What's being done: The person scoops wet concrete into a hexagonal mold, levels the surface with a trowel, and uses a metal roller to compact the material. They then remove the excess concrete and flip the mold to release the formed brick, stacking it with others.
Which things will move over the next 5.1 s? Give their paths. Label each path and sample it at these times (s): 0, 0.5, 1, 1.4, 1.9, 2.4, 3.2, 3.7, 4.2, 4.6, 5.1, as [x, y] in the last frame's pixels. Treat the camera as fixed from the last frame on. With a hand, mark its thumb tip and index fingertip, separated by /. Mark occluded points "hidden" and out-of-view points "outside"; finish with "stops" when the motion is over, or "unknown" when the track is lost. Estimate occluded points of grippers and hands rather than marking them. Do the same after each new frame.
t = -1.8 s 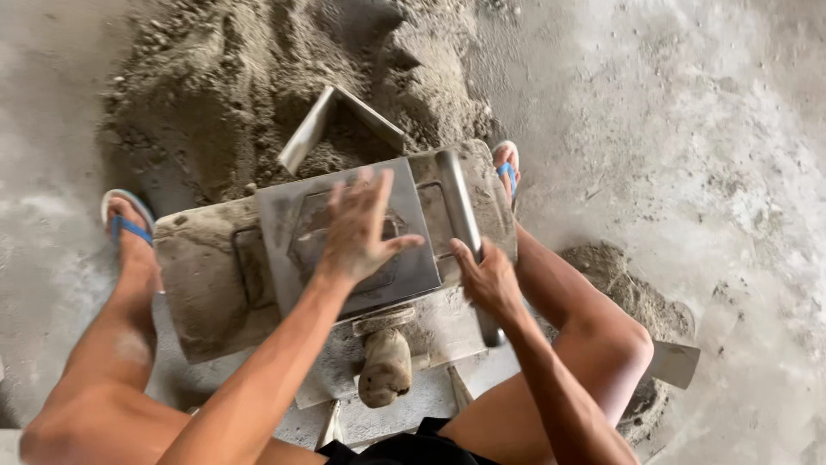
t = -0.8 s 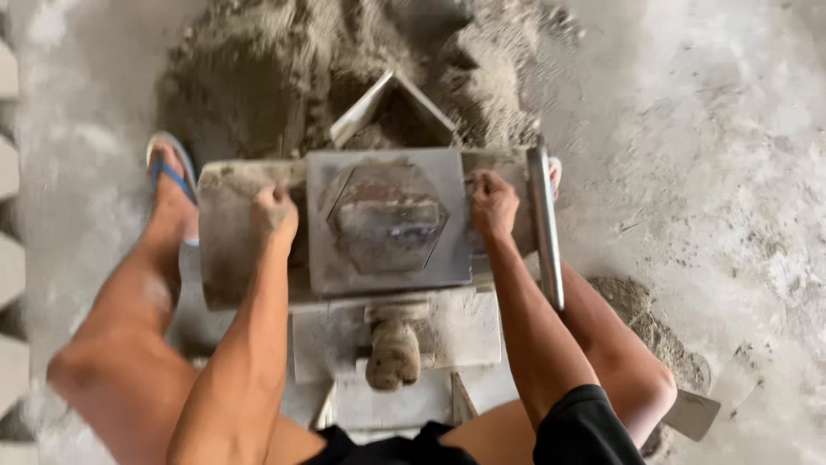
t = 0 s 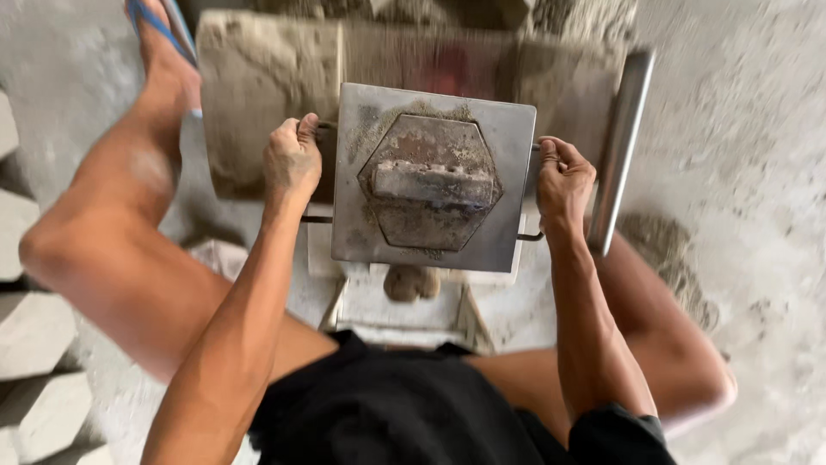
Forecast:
square metal mold with hexagonal cavity: [432, 178] [428, 303] [420, 248] [408, 249] stops
hexagonal metal press lid with handle: [431, 183] [429, 311] [428, 300] [428, 300] [428, 300] [428, 300] [428, 300] [428, 300] [426, 301] [426, 313] [295, 170]
left hand: [308, 114]/[309, 142] [312, 253]/[321, 274] [337, 219]/[340, 226] [266, 186]/[205, 175] [90, 80]/[34, 45] [36, 66]/[8, 20] [321, 56]/[276, 16] [453, 237]/[453, 228] [427, 355]/[429, 311] [428, 365]/[431, 323] [302, 196]/[274, 165]
right hand: [545, 144]/[539, 139] [548, 260]/[541, 272] [496, 246]/[501, 244] [497, 188]/[483, 186] [281, 231]/[252, 220] [198, 211]/[184, 192] [353, 2]/outside [505, 265]/[494, 241] [445, 350]/[439, 317] [438, 360]/[439, 331] [306, 172]/[298, 156]

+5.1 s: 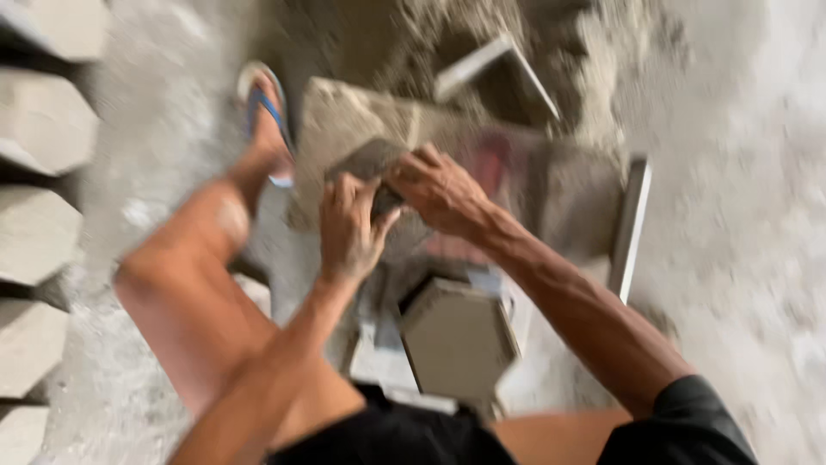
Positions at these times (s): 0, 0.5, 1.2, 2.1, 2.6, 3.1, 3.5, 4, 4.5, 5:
hexagonal metal press lid with handle: [378, 199] [319, 168] [327, 147] stops
fresh hexagonal concrete brick: [457, 340] [457, 340] [447, 325] [417, 4] hidden hidden hidden outside outside outside
left hand: [403, 209]/[379, 186] [334, 154]/[294, 135] [388, 284]/[429, 282] unknown
right hand: [401, 196]/[397, 183] [334, 146]/[306, 122] [545, 312]/[506, 293] unknown

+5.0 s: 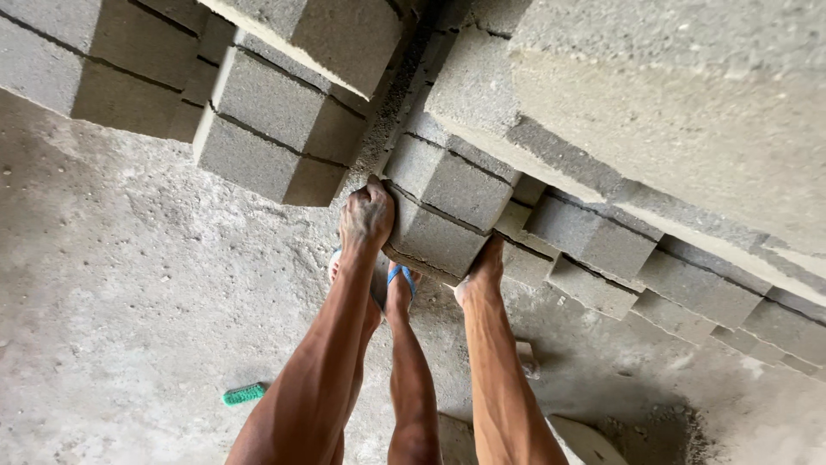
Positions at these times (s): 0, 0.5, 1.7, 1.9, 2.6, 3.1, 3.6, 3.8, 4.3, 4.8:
left hand: [378, 180]/[391, 206] [363, 207]/[376, 206] outside outside outside outside outside outside outside outside
right hand: [501, 226]/[484, 227] [476, 259]/[472, 253] outside outside outside outside outside outside outside outside

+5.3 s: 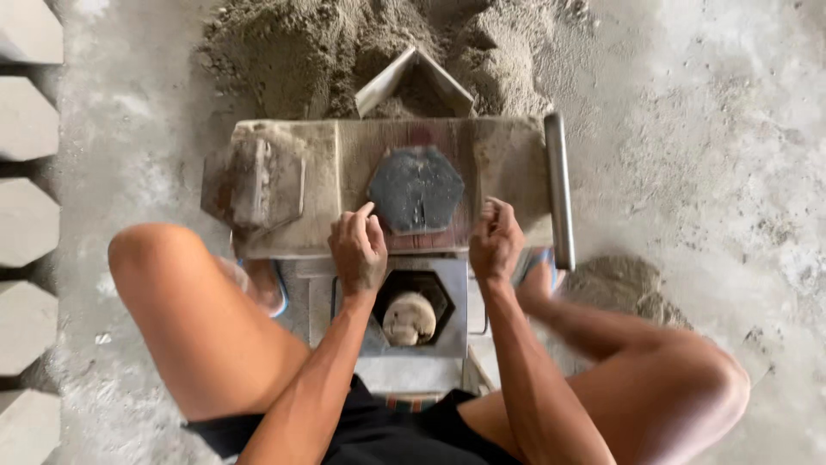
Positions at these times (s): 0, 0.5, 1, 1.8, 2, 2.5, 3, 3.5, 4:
square metal mold with hexagonal cavity: [413, 307] [413, 307] [412, 310] [420, 200] [414, 178] [410, 190] stops
flat rectangular scoop plate: [385, 81] [385, 81] [385, 81] [385, 81] [385, 81] [385, 81] [402, 43] [412, 40] [346, 74]
flat rectangular scoop plate: [445, 81] [445, 81] [445, 81] [445, 81] [445, 81] [445, 81] [455, 49] [451, 49] [450, 71]
left hand: [374, 219]/[372, 207] [330, 288]/[319, 288] [337, 282]/[336, 289] [309, 178]/[306, 178] [312, 148]/[307, 148] [339, 69]/[329, 65] [390, 45]/[393, 52] [396, 40]/[391, 50] [342, 77]/[335, 88]
right hand: [487, 209]/[487, 201] [487, 298]/[507, 285] [478, 293]/[477, 297] [529, 163]/[512, 172] [511, 145]/[500, 156] [492, 69]/[493, 75] [464, 40]/[459, 46] [453, 46]/[457, 49] [446, 66]/[448, 84]

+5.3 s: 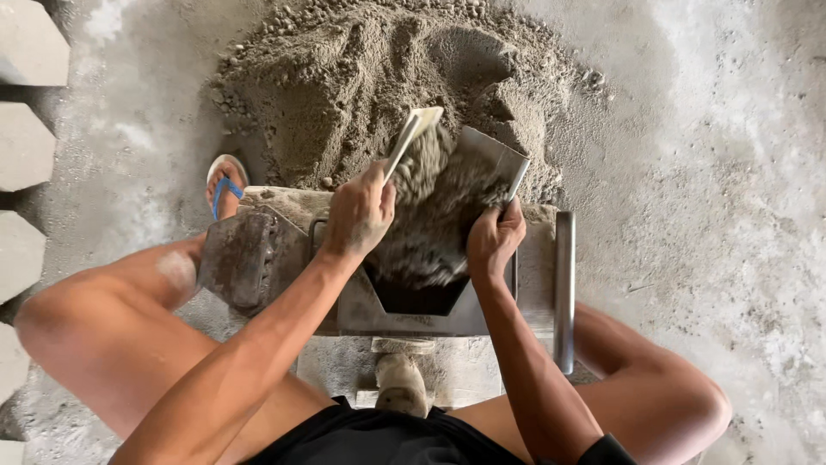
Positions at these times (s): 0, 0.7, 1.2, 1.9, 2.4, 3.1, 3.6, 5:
flat rectangular scoop plate: [409, 142] [376, 205] [383, 188] [353, 213] [382, 207] [381, 109] [369, 121] [392, 203]
flat rectangular scoop plate: [490, 168] [454, 243] [494, 261] [416, 239] [481, 290] [444, 158] [411, 169] [490, 252]
left hand: [391, 184]/[391, 173] [371, 252]/[365, 231] [361, 235]/[361, 220] [352, 263]/[346, 247] [364, 256]/[364, 244] [360, 121]/[363, 127] [355, 140]/[357, 136] [372, 259]/[374, 229]
right hand: [499, 205]/[487, 214] [462, 251]/[422, 246] [511, 291]/[481, 259] [450, 255]/[421, 240] [491, 306]/[474, 298] [468, 155]/[466, 158] [427, 152]/[432, 162] [514, 301]/[503, 277]

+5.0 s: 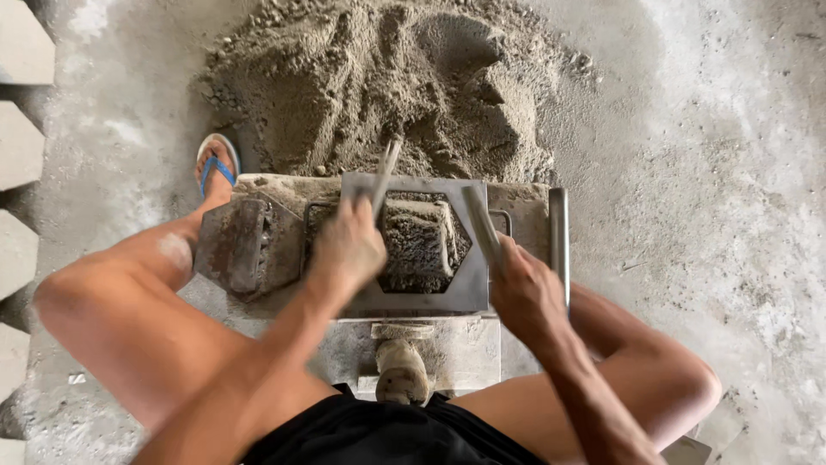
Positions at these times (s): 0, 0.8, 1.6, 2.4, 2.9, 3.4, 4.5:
flat rectangular scoop plate: [383, 181] [442, 115] [393, 138] stops
flat rectangular scoop plate: [483, 226] [543, 222] [449, 138] stops
hexagonal wooden tamping block: hidden hidden hidden hidden outside [172, 415] [462, 232]
left hand: [366, 235]/[367, 206] [410, 119]/[417, 127] [343, 121]/[337, 136] [316, 206]/[316, 168] [72, 268]/[81, 232] [209, 394]/[180, 390] [490, 239]/[463, 203]
right hand: [507, 270]/[495, 247] [530, 227]/[535, 234] [503, 147]/[504, 137] [476, 213]/[484, 196] [81, 261]/[108, 266] [139, 401]/[140, 379] [553, 246]/[574, 234]

